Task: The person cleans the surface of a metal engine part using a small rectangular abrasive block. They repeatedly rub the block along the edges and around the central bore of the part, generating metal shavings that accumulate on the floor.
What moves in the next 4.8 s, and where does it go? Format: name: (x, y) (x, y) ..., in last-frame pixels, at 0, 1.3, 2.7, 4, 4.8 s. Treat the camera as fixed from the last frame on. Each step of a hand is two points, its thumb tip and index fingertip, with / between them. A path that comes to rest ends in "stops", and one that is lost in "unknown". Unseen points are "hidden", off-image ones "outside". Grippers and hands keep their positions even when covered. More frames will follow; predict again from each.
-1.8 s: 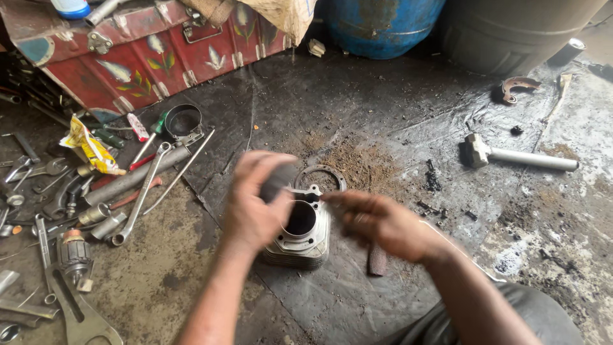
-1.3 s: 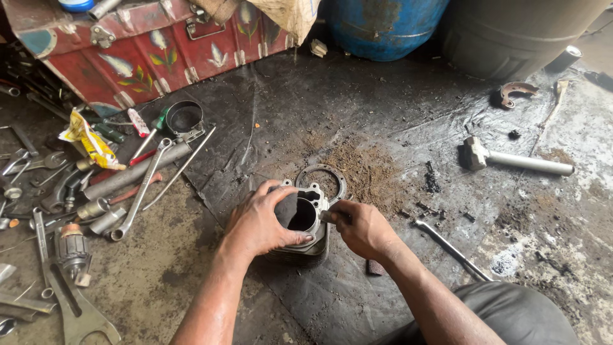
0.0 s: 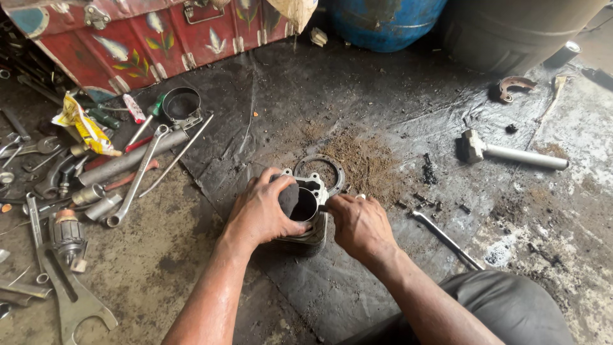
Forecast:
dark cloth rag: (287, 197) (289, 198) (288, 197) (286, 189) (308, 317)
small flat metal scraper blade: (324, 208) (325, 208) (322, 200) (356, 177) hidden
left hand: (305, 231)/(292, 179) (306, 233)/(293, 180) (304, 233)/(292, 181) (273, 158)/(293, 151) (286, 204)/(292, 177)
right hand: (334, 205)/(329, 210) (335, 207)/(335, 209) (325, 198)/(332, 206) (347, 188)/(350, 164) (324, 291)/(310, 279)

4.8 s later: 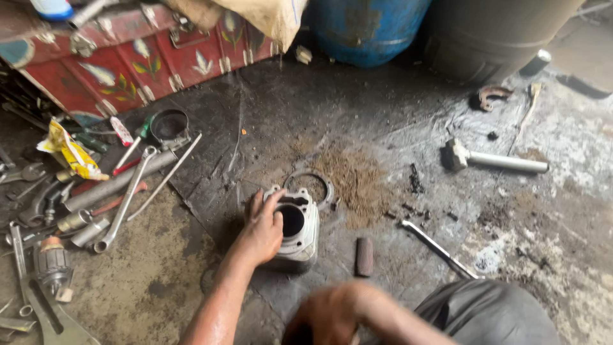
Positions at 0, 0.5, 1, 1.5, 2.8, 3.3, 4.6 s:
dark cloth rag: (302, 334) (290, 282) (284, 258) (302, 253) (279, 212) stops
small flat metal scraper blade: hidden hidden (307, 232) (312, 224) (317, 211) stops
left hand: (276, 219)/(281, 191) (274, 210)/(276, 186) (277, 210)/(286, 190) (277, 212)/(288, 193) (292, 219)/(278, 186) (284, 220)/(277, 185) (281, 222)/(275, 189)
right hand: (316, 306)/(302, 294) (295, 287)/(281, 273) (315, 268)/(279, 258) (325, 257)/(297, 242) (325, 213)/(320, 210) (327, 213)/(318, 210) (322, 220)/(317, 210)

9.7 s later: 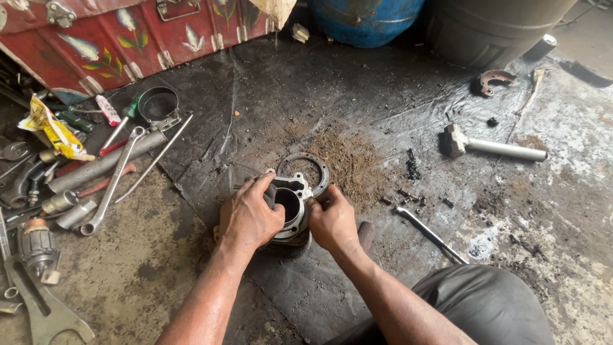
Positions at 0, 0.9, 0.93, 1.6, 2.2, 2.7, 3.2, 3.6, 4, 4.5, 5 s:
small flat metal scraper blade: (311, 199) (325, 190) (321, 192) (311, 194) (309, 187) (309, 192) (303, 202) (311, 191) (310, 194) (320, 189) (329, 185)
right hand: (311, 198)/(317, 201) (324, 188)/(324, 191) (323, 189)/(323, 190) (317, 201)/(317, 199) (317, 187)/(313, 190) (315, 195)/(314, 196) (313, 203)/(311, 203) (319, 193)/(317, 193) (315, 196)/(316, 195) stops

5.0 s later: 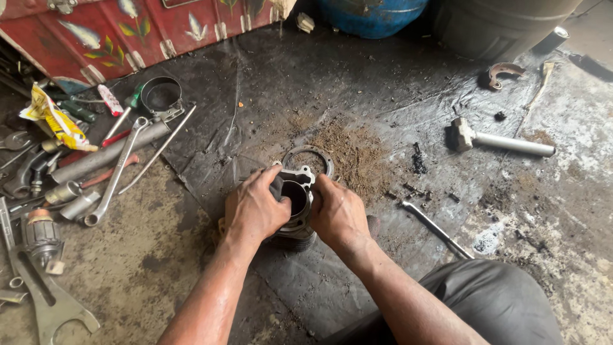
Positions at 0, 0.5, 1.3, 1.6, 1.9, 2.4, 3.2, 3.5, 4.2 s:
metal engine cylinder block: (295, 206) (290, 210) (266, 225) (267, 222) stops
dark cloth rag: (276, 188) (270, 186) (267, 193) (252, 190) (248, 188) stops
small flat metal scraper blade: (335, 180) (345, 176) (298, 221) (291, 215) (288, 211) hidden hidden hidden hidden
left hand: (285, 200)/(275, 167) (276, 206)/(257, 176) (255, 205)/(270, 180) (264, 198)/(255, 191) (267, 190)/(247, 186) stops
right hand: (319, 192)/(322, 192) (347, 176)/(343, 175) (301, 222)/(298, 215) (292, 220)/(288, 215) (294, 222)/(288, 222) (292, 223)/(291, 224) (294, 221)/(291, 220) (290, 222)/(290, 220) (310, 196)/(309, 199)

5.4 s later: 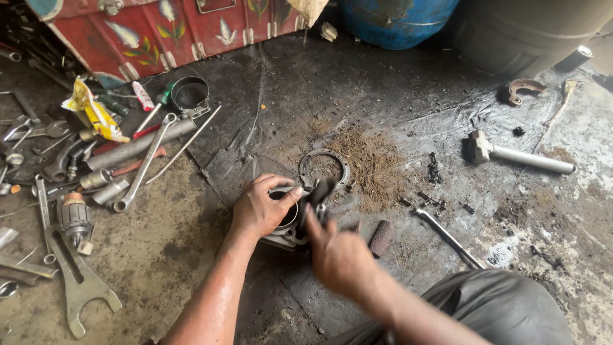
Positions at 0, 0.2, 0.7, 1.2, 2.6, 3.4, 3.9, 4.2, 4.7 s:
dark cloth rag: (326, 209) (320, 328) (298, 305) stops
reddish-brown abrasive block: (380, 239) (380, 239) (371, 233) (356, 195) (324, 198) (349, 201) (319, 197) (314, 195) (353, 214)
left hand: (302, 191)/(291, 186) (300, 190)/(289, 185) (285, 186)/(278, 166) (307, 231)/(285, 170) (306, 214)/(289, 187) stops
right hand: (330, 241)/(320, 215) (336, 329)/(290, 316) (368, 235)/(383, 217) (351, 197)/(357, 180) (318, 203)/(329, 203) (341, 193)/(348, 199) (315, 200)/(322, 198) (312, 200)/(318, 194) (351, 209)/(347, 210)

